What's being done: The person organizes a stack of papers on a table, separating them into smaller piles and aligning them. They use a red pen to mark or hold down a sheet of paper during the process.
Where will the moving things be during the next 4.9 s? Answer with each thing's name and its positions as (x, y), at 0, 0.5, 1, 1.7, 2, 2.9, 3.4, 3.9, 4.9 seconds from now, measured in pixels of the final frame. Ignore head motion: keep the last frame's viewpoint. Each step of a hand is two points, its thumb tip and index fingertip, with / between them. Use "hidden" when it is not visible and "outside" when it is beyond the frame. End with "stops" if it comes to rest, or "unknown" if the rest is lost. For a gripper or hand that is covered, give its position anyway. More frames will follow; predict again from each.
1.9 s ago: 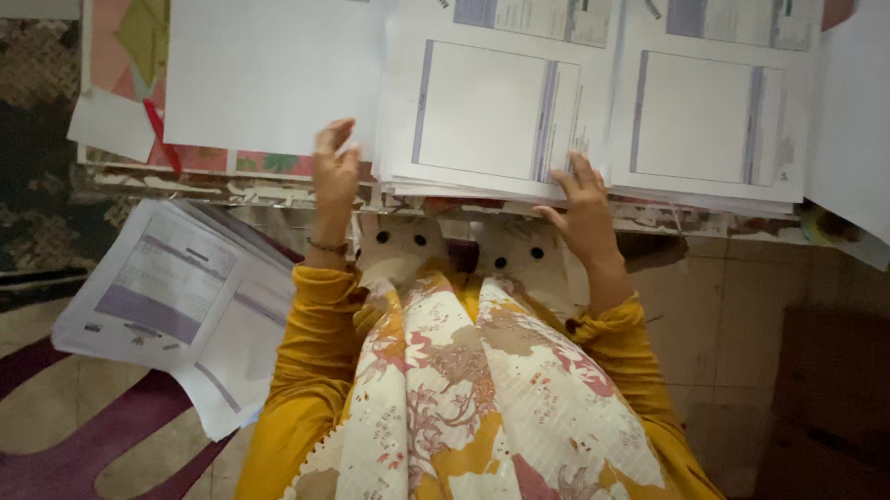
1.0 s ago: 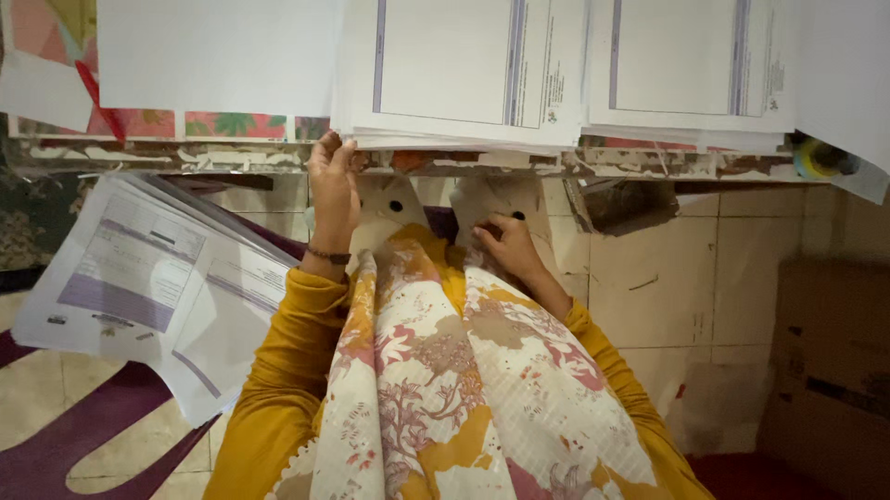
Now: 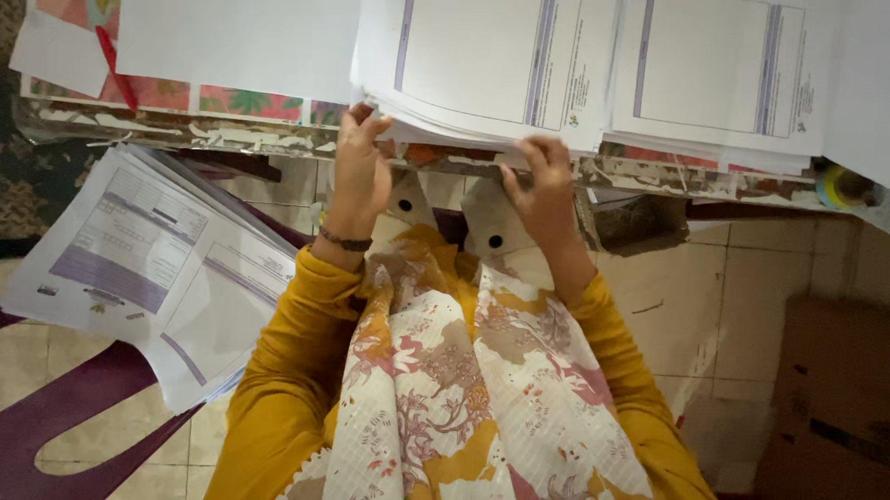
first bundle of purple-printed forms: (487, 35) (480, 20) (468, 3) (483, 0) outside outside outside (454, 17) (470, 23)
left hand: (390, 124)/(372, 110) (411, 67)/(411, 63) (335, 99)/(338, 78) (341, 88)/(322, 63) (362, 85)/(366, 68) outside/(370, 36) (386, 48)/(353, 20) (349, 66)/(351, 31) outside
right hand: (505, 172)/(516, 150) (440, 112)/(458, 91) (458, 71)/(487, 88) (461, 69)/(527, 72) (475, 39)/(507, 61) (457, 96)/(447, 107) (595, 154)/(594, 165) (563, 128)/(571, 139) (548, 58)/(565, 50)

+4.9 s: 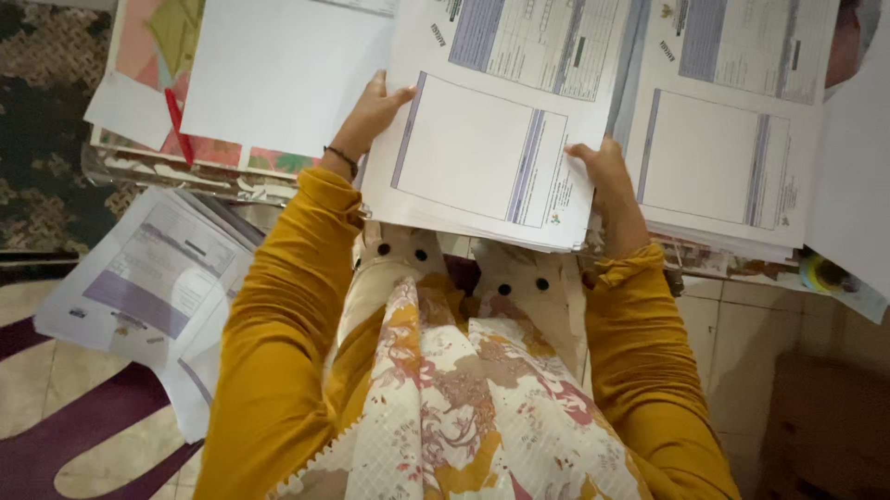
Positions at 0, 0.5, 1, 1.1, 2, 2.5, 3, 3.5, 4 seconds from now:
first bundle of purple-printed forms: (498, 94) (500, 89) (502, 97) (498, 85) (454, 128) (140, 300) (180, 295) (196, 288) (190, 287)
left hand: (426, 79)/(395, 64) (442, 81)/(409, 58) (436, 77)/(394, 55) (431, 72)/(401, 61) (380, 150)/(335, 103) (123, 376)/(48, 368) (185, 357)/(142, 354) (184, 363)/(142, 368) (410, 174)/(394, 167)
right hand: (569, 145)/(584, 135) (572, 137)/(613, 102) (567, 138)/(620, 109) (576, 131)/(619, 106) (549, 166)/(588, 142) (240, 298)/(248, 241) (344, 288)/(339, 275) (554, 200)/(551, 195) (566, 237)/(578, 221)

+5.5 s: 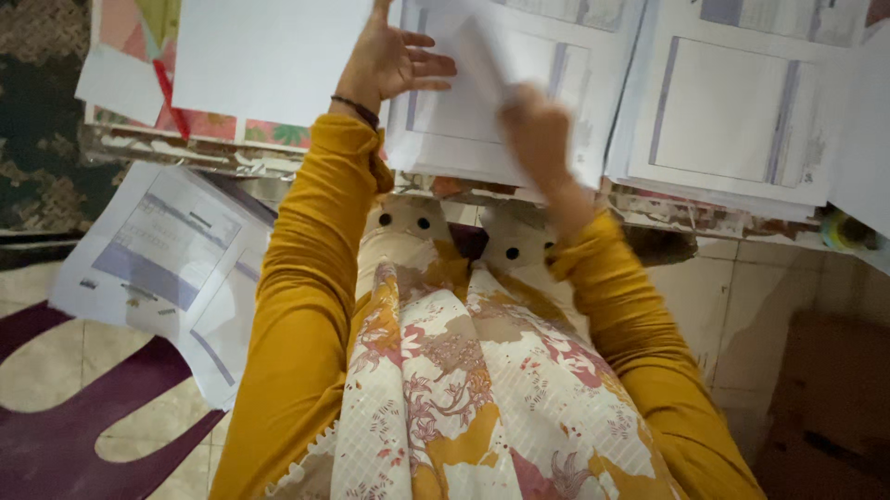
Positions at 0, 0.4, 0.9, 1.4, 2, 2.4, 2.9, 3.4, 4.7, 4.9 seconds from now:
second bundle of purple-printed forms: (515, 56) (514, 41) (509, 37) (507, 40) (466, 59) (197, 208) (146, 306) (189, 277) (188, 255) (188, 255)
left hand: outside/(449, 28) (438, 54)/(430, 40) (429, 41)/(425, 46) (417, 28)/(403, 7) (388, 81)/(379, 51) (185, 270)/(153, 262) (173, 346)/(144, 354) (177, 351)/(152, 357) (422, 136)/(395, 131) (419, 131)/(394, 124)
right hand: (510, 101)/(513, 114) (509, 176)/(516, 154) (583, 124)/(576, 118) (572, 80)/(597, 73) (553, 112)/(567, 76) (335, 210)/(340, 174) (261, 309)/(251, 265) (441, 205)/(432, 189) (525, 197)/(529, 183) (470, 187)/(482, 140)

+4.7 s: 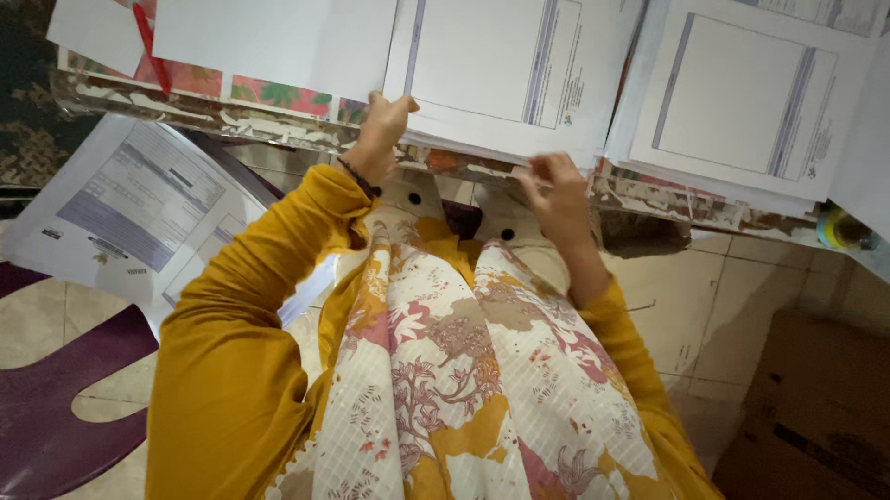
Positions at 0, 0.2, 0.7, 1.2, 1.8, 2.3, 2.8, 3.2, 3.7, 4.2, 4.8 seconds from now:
left hand: (419, 112)/(391, 105) (416, 107)/(391, 98) (405, 93)/(406, 102) (382, 89)/(394, 100) (412, 75)/(424, 91) (439, 81)/(421, 65) (419, 71)/(399, 23) (439, 24)/outside (457, 15)/outside (448, 48)/outside (437, 31)/outside
right hand: (523, 184)/(528, 169) (467, 169)/(482, 120) (454, 136)/(434, 95) (478, 120)/(472, 79) (489, 123)/(477, 75) (500, 189)/(501, 187) (584, 143)/(579, 148) (576, 106)/(603, 91) (566, 81)/(590, 79) (568, 101)/(615, 94) (560, 100)/(588, 78)

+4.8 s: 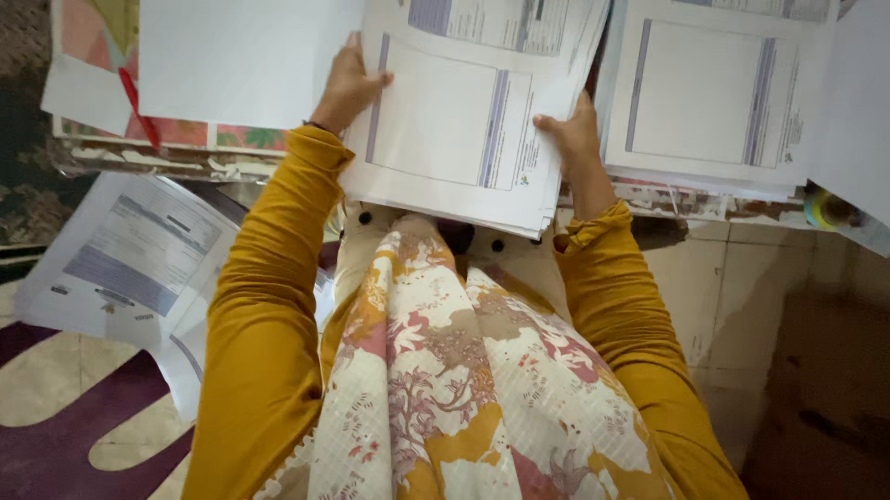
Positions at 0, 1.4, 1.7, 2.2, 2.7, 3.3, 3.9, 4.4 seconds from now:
third bundle of purple-printed forms: (466, 69) (485, 55) (460, 96) (459, 88) (189, 224) (126, 334) (157, 293) (173, 276)
left hand: (407, 66)/(363, 17) (403, 18)/(399, 2) (398, 90)/(379, 59) (385, 147)/(352, 99) (175, 325)/(123, 314) (134, 387)/(99, 387) (168, 360)/(142, 369) (146, 301)/(110, 293)
right hand: (532, 118)/(557, 94) (599, 60)/(626, 46) (532, 115)/(544, 93) (530, 171)/(560, 147) (317, 247)/(320, 200) (289, 320)/(264, 286) (410, 247)/(401, 230) (445, 255)/(442, 239)

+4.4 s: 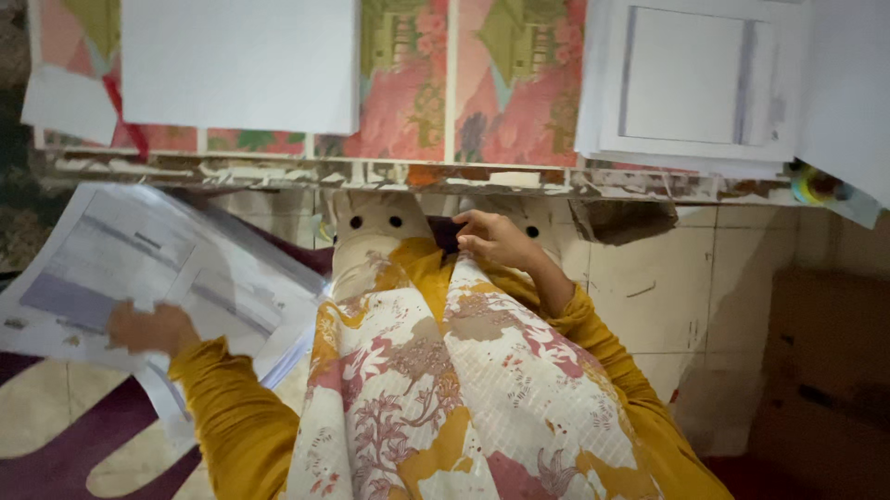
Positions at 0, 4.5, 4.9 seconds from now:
stack of white sheets with printed table: (239, 39) (243, 0) (239, 8)
left hand: (155, 312)/(117, 305) outside outside
right hand: (460, 246)/(455, 231) outside outside

